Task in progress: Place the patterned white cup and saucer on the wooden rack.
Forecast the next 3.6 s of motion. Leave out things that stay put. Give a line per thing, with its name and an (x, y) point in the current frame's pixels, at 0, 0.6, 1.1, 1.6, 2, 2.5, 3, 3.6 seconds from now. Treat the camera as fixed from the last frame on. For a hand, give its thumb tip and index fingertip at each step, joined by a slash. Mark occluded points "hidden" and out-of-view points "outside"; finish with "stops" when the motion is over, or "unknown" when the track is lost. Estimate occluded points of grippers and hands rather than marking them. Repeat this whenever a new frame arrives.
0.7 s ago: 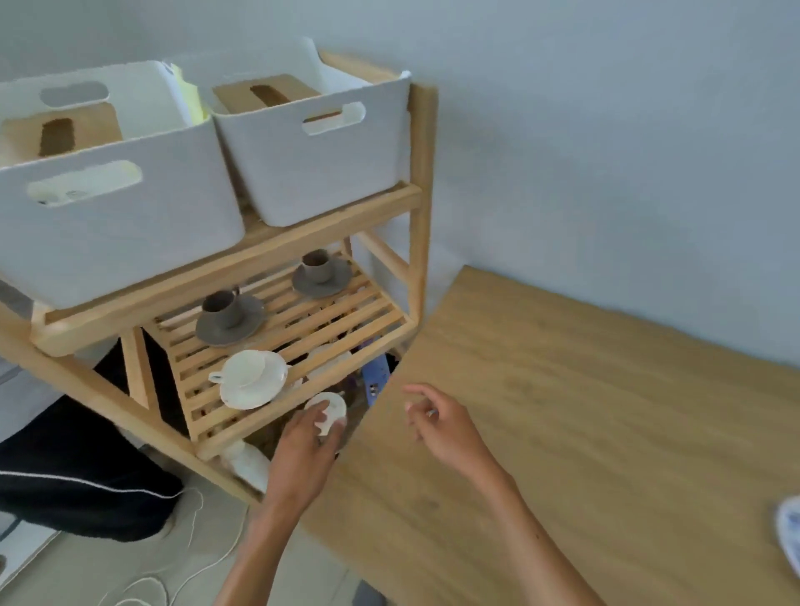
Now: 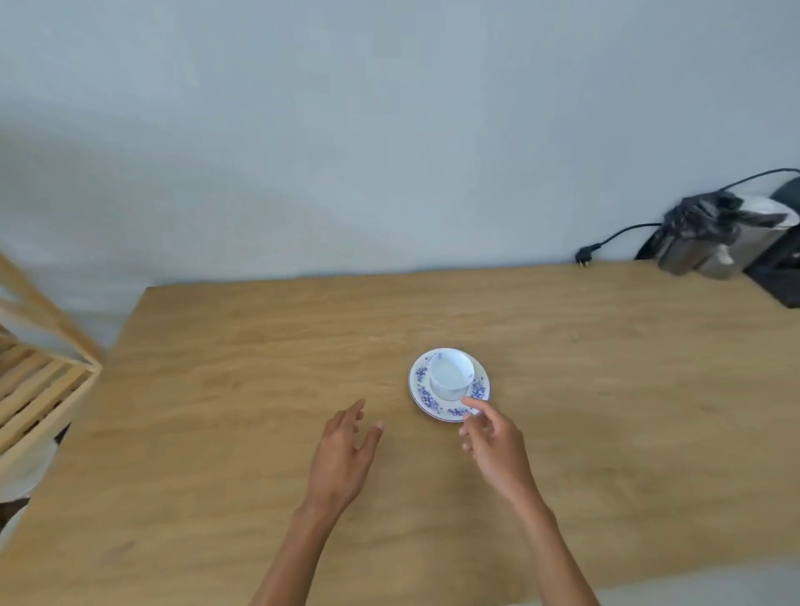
blue-patterned white cup and saucer: (449, 384) (446, 389) (439, 394) (340, 398) (192, 414) (46, 446) (26, 428) (33, 423)
left hand: (379, 422)/(363, 398) (438, 410)/(416, 375) (426, 415)/(407, 373) (310, 430)/(287, 382) (125, 461)/(84, 419) outside outside outside
right hand: (469, 416)/(458, 403) (473, 402)/(484, 368) (462, 409)/(478, 367) (348, 416)/(365, 365) (176, 430)/(192, 372) (10, 457)/(26, 397) (9, 430)/(15, 382) (23, 425)/(11, 390)

